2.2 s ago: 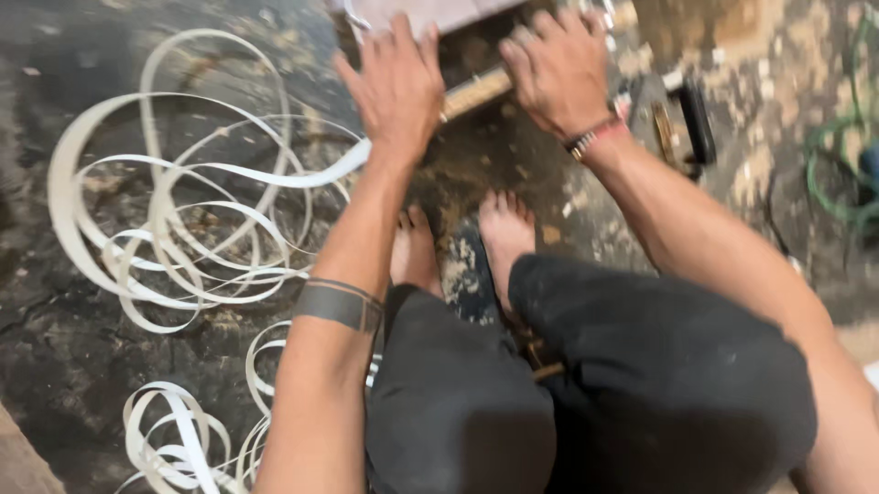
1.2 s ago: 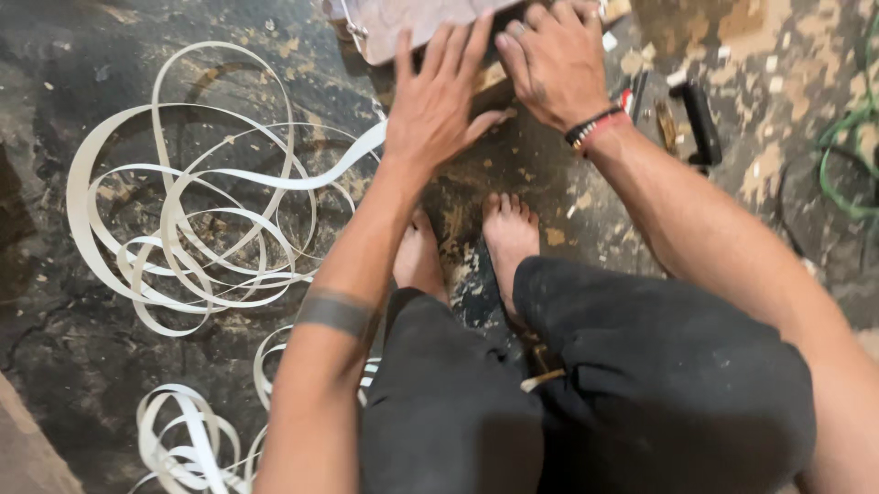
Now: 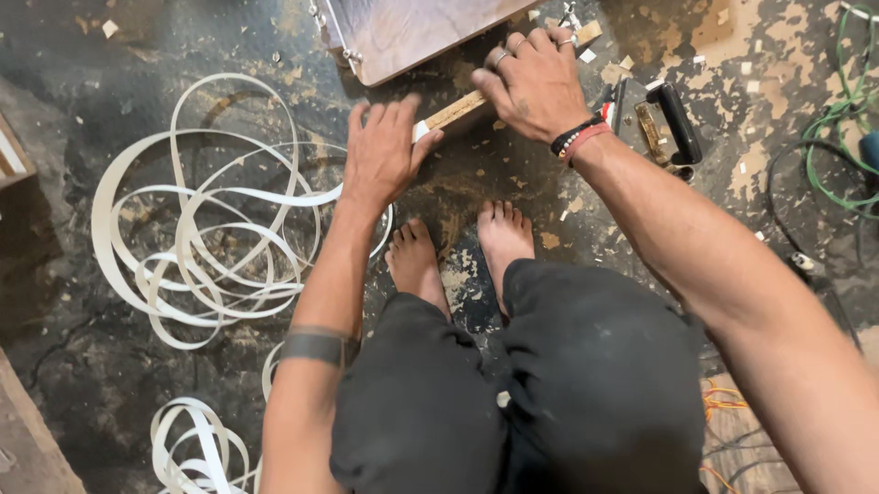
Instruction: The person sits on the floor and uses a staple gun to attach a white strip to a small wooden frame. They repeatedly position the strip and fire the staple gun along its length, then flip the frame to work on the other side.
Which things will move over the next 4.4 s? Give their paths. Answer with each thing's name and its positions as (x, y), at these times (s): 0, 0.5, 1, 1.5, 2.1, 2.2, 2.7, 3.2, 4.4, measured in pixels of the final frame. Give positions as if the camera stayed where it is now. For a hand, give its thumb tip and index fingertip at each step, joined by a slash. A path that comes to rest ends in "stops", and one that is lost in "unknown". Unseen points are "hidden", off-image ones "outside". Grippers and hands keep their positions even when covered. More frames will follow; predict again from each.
wooden panel with metal rail: (464, 118) (441, 123) (475, 121) (460, 122) (490, 119) (494, 121) (494, 120) (492, 123) (427, 151)
clothes iron with black handle: (657, 132) (657, 132) (657, 132) (657, 132) (657, 132) (648, 139) (634, 137) (634, 94) (478, 140)
long white edge banding strip: (313, 199) (285, 199) (280, 220) (265, 228) (305, 198) (308, 195) (306, 205) (304, 213) (263, 216)
left hand: (440, 136)/(415, 98) (398, 153)/(359, 89) (422, 143)/(406, 109) (407, 155)/(373, 105) (461, 129)/(448, 120) (462, 130)/(450, 122) (462, 127)/(448, 121) (471, 128)/(455, 123) (407, 148)/(384, 123)
right hand: (478, 77)/(492, 61) (453, 114)/(421, 79) (523, 110)/(534, 48) (522, 89)/(526, 66) (631, 59)/(641, 44) (649, 78)/(675, 68) (659, 68)/(644, 73) outside/(644, 6) (452, 33)/outside

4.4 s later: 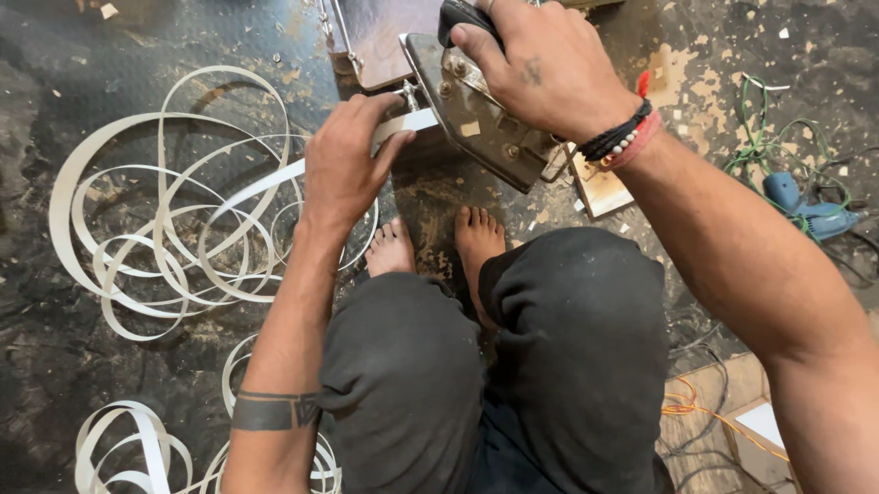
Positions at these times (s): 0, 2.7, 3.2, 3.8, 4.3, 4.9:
wooden panel with metal rail: (429, 140) (425, 143) (450, 130) (445, 163) (464, 127) (433, 141)
clothes iron with black handle: (488, 113) (356, 153) (499, 106) (462, 93) (590, 77) (408, 135)
long white edge banding strip: (272, 180) (297, 217) stops
left hand: (411, 135)/(393, 111) (402, 146)/(392, 124) (401, 146)/(390, 122) (385, 154)/(382, 134) (393, 150)/(385, 130) (400, 149)/(392, 126)
right hand: (466, 34)/(480, 12) (448, 41)/(469, 35) (523, 13)/(530, 15) (406, 63)/(417, 33) outside/(607, 16) (459, 65)/(468, 33)

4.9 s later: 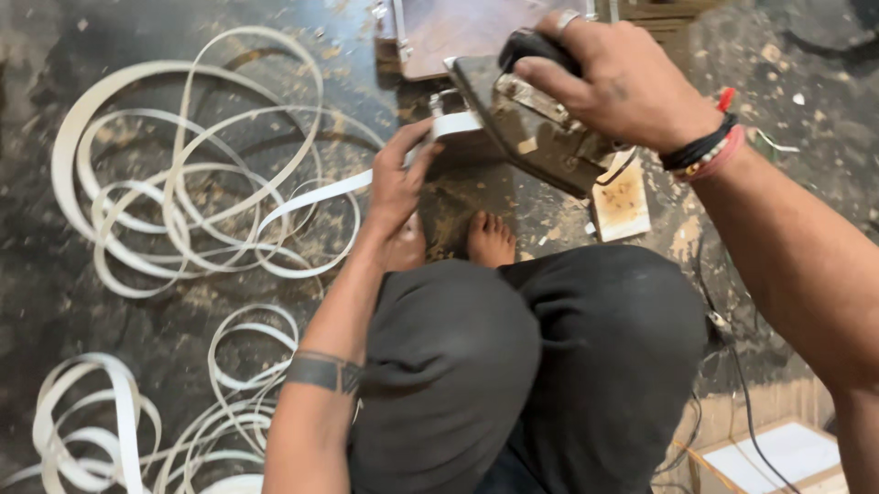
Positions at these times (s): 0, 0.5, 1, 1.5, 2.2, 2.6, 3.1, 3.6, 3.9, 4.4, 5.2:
wooden panel with metal rail: (470, 141) (477, 139) (484, 137) (491, 136) (473, 140) (485, 128) (524, 125) (542, 124) (498, 140) (502, 138) (528, 130)
clothes iron with black handle: (536, 123) (366, 175) (363, 154) (644, 111) (643, 187) (666, 169) stops
left hand: (436, 144)/(432, 119) (444, 150)/(448, 134) (440, 150)/(444, 138) (428, 146)/(424, 121) (401, 152)/(397, 131) (420, 141)/(416, 119) (447, 162)/(421, 108) (435, 144)/(435, 124) (433, 149)/(432, 127) (428, 148)/(429, 126) (424, 149)/(423, 136)
right hand: (527, 70)/(538, 42) (382, 128)/(403, 93) (392, 113)/(397, 67) (635, 51)/(649, 58) (611, 132)/(616, 128) (547, 46)/(546, 12) (353, 188)/(331, 140) (384, 94)/(392, 67) (549, 45)/(545, 31) (563, 40)/(553, 13) (372, 128)/(370, 90)

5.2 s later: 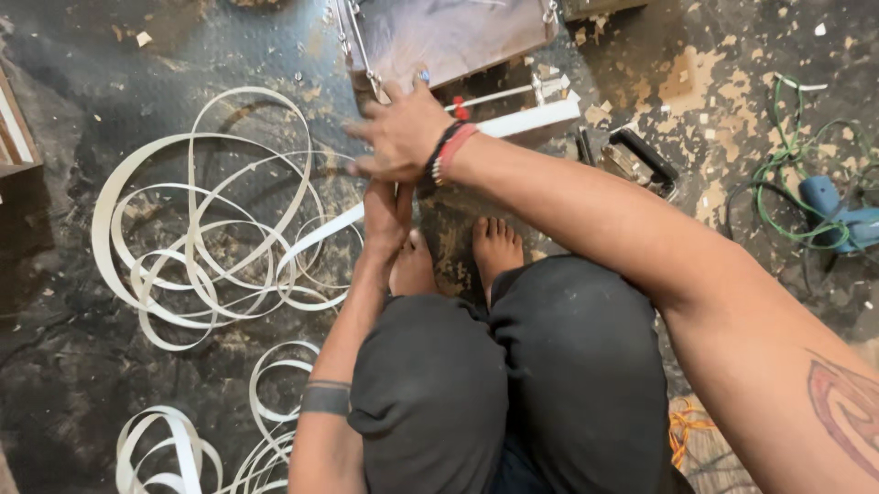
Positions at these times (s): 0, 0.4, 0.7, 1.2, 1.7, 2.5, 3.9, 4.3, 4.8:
wooden panel with metal rail: (508, 132) (482, 151) (485, 150) (490, 144) (483, 148) (440, 165) (475, 157) stops
clothes iron with black handle: (625, 159) (625, 159) (625, 159) (625, 159) (625, 159) (625, 159) (616, 169) (589, 139) (583, 135)
long white edge banding strip: (324, 231) (325, 230) (323, 233) (322, 240) (332, 203) (341, 187) (344, 196) (340, 201) (339, 203)
left hand: (411, 171)/(407, 158) (415, 175)/(412, 154) (413, 174)/(409, 151) (416, 187)/(398, 160) (440, 165)/(431, 148) (358, 195)/(350, 176) (461, 166)/(459, 154) (463, 169)/(463, 153) (469, 168)/(468, 152)
right hand: (352, 163)/(347, 126) (504, 65)/(500, 34) (565, 52)/(531, 64) (440, 178)/(432, 131) (539, 138)/(545, 103) (507, 146)/(508, 127) (625, 133)/(626, 130) (629, 78)/(613, 101) (634, 68)/(612, 91)

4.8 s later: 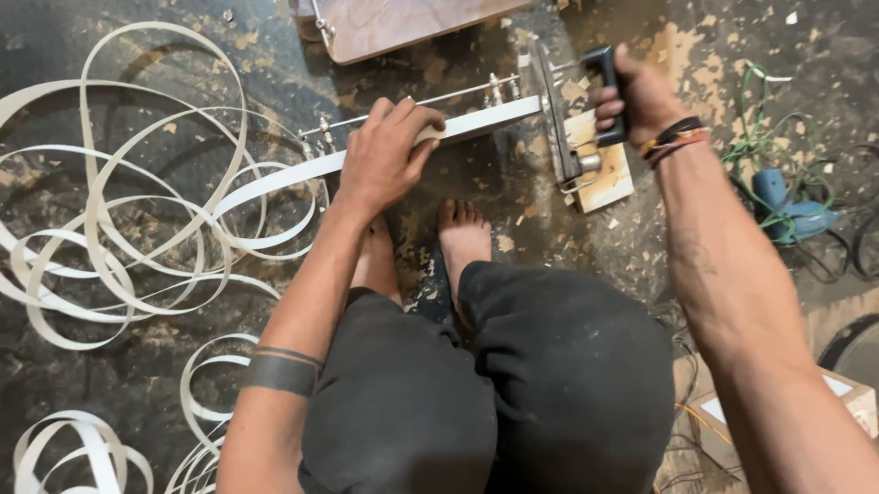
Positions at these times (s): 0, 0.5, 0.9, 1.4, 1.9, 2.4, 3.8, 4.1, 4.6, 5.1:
wooden panel with metal rail: (442, 137) (449, 136) (425, 142) (433, 136) (430, 137) (401, 141) (373, 148) (477, 116) (418, 145) (411, 143)
clothes iron with black handle: (570, 118) (524, 110) (475, 128) (577, 112) (567, 97) (439, 128) (413, 132) (375, 153) (510, 113) (510, 116)
long white edge banding strip: (282, 178) (280, 177) (268, 178) (274, 182) (273, 181) (252, 183) (220, 202) (199, 214) (334, 146) (188, 201)
left hand: (437, 144)/(437, 126) (434, 142)/(433, 126) (414, 146)/(404, 123) (421, 146)/(405, 127) (422, 144)/(406, 126) (384, 150)/(375, 131) (330, 167)/(318, 147) (317, 171)/(302, 150) (340, 159)/(331, 131) (310, 167)/(304, 148)
right hand: (618, 41)/(593, 65) (531, 37)/(540, 29) (469, 61)/(482, 33) (628, 21)/(604, 49) (600, 15)/(596, 21) (430, 57)/(450, 37) (406, 73)/(429, 57) (352, 108)/(371, 79) (512, 55)/(530, 30) (508, 54)/(524, 28)

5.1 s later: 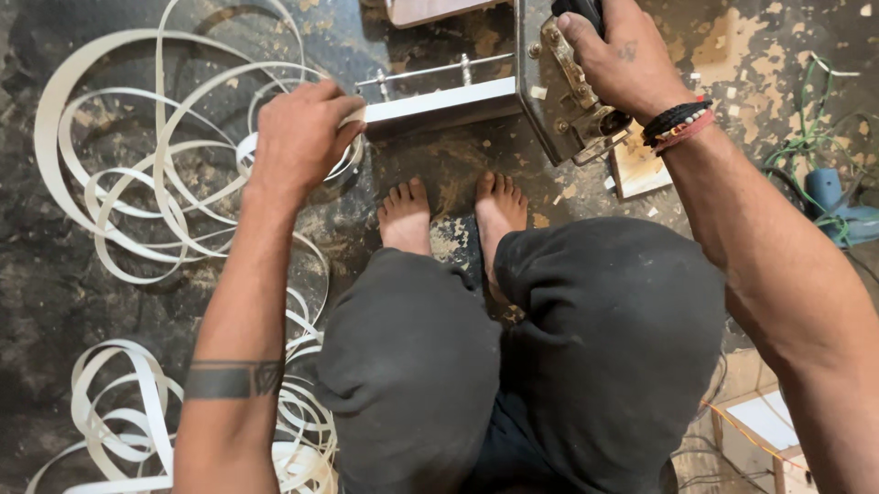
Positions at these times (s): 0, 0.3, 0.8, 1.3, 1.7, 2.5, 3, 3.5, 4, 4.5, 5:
wooden panel with metal rail: (460, 107) (433, 112) (387, 117) (460, 109) (437, 114) (577, 69) (536, 74) (539, 83) (461, 110) (475, 107) (492, 99)
clothes iron with black handle: (563, 82) (491, 93) (423, 107) (538, 89) (495, 98) (367, 122) (336, 137) (424, 112) (513, 86) (646, 97) (634, 143)
long white edge banding strip: (250, 145) (257, 145) (258, 146) (401, 83) (260, 146) (313, 180) (317, 186) (310, 178) (310, 176) (284, 151) (282, 147)
left hand: (363, 124)/(359, 105) (365, 126)/(358, 105) (367, 127)/(358, 107) (387, 104)/(375, 79) (367, 124)/(357, 106) (377, 129)/(373, 111) (374, 133)/(371, 119) (374, 141)/(371, 122) (375, 125)/(372, 106) (371, 141)/(348, 96) (377, 127)/(372, 105)
right hand: (565, 22)/outside (482, 37)/(499, 8) (410, 58)/(427, 28) (545, 28)/(572, 13) (491, 38)/(510, 9) (349, 86)/(343, 49) (288, 111)/(278, 77) unknown

